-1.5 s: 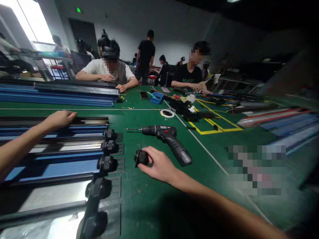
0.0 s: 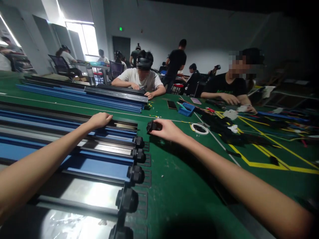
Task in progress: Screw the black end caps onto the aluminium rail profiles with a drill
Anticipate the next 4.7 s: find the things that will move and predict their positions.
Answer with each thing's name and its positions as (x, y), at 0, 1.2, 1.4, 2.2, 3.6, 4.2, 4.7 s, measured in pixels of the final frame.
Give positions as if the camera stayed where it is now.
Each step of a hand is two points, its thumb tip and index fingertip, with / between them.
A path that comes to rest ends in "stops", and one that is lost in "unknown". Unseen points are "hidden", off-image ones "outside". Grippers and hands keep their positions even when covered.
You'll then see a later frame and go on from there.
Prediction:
black plastic end cap: (154, 127) (141, 131) stops
black cordless drill: (201, 151) (201, 151) (201, 151) (201, 151) (201, 151) (194, 152) (195, 153)
left hand: (113, 116)/(108, 122) (113, 116)/(109, 122) (114, 116)/(109, 122) (136, 126)/(139, 122) (136, 121)/(142, 120) (141, 123)/(142, 123) (139, 130)/(139, 126)
right hand: (152, 132)/(152, 128) (138, 135)/(137, 132) (145, 133)/(145, 124) (152, 139)/(150, 135) (188, 143)/(187, 135) (193, 159)/(193, 143) (195, 157)/(193, 144)

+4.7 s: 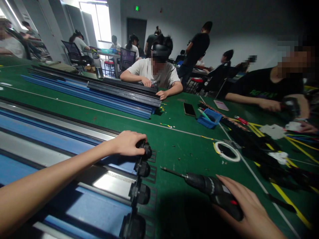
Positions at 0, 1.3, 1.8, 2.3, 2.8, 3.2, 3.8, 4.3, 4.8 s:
black cordless drill: (220, 195) (196, 165) (194, 164) (194, 164) (197, 179) (204, 185) stops
right hand: (219, 201)/(218, 179) (195, 171)/(194, 155) (195, 171)/(195, 155) (195, 171)/(195, 155) (195, 185)/(201, 166) (204, 156)/(206, 158) (203, 157)/(206, 160) (199, 155)/(197, 157) (157, 148)/(155, 148)

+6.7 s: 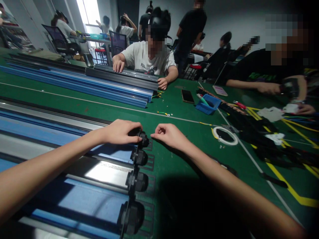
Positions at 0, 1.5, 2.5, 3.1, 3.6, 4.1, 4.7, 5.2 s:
black cordless drill: (227, 171) (227, 171) (227, 171) (203, 164) (214, 175) (214, 175) (208, 170) (197, 154)
right hand: (151, 136)/(156, 136) (155, 136)/(153, 135) (179, 127)/(178, 129) (191, 162)/(187, 153) (179, 139)/(180, 142) (210, 144)/(209, 140) (202, 176)/(211, 159) (195, 160)/(199, 146)

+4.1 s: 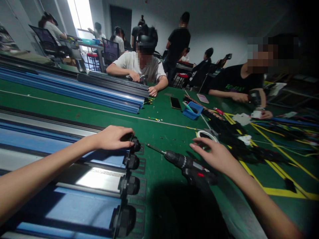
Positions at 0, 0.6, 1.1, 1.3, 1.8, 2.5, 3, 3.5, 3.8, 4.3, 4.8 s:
black cordless drill: (197, 174) (192, 170) (183, 156) (181, 153) (179, 149) (178, 148) (178, 148) (179, 148) (179, 148) (179, 148) (175, 148)
right hand: (193, 146)/(193, 143) (188, 176)/(195, 160) (181, 162)/(185, 148) (179, 159)/(182, 145) (176, 155)/(179, 143) (176, 154)/(178, 141) (176, 154)/(178, 141) (176, 155)/(179, 142) (176, 154)/(179, 142) (174, 153)/(180, 135) (174, 154)/(178, 139)

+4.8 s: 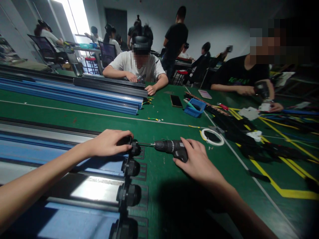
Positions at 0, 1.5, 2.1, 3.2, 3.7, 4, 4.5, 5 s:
left hand: (131, 146)/(132, 139) (131, 146)/(132, 140) (130, 146)/(131, 139) (130, 146)/(131, 139) (128, 144)/(131, 139) (122, 139)/(123, 142) stops

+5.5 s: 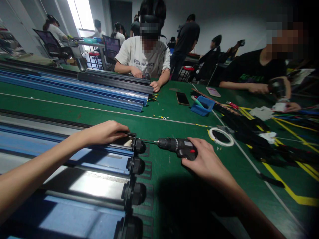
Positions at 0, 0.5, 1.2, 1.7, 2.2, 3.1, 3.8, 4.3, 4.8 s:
left hand: (127, 135)/(128, 138) (127, 136)/(128, 138) (127, 136)/(128, 138) (127, 136)/(127, 139) (127, 135)/(127, 139) (126, 136)/(127, 138) (132, 137)/(125, 140) (137, 145)/(129, 138) (135, 144)/(137, 134)

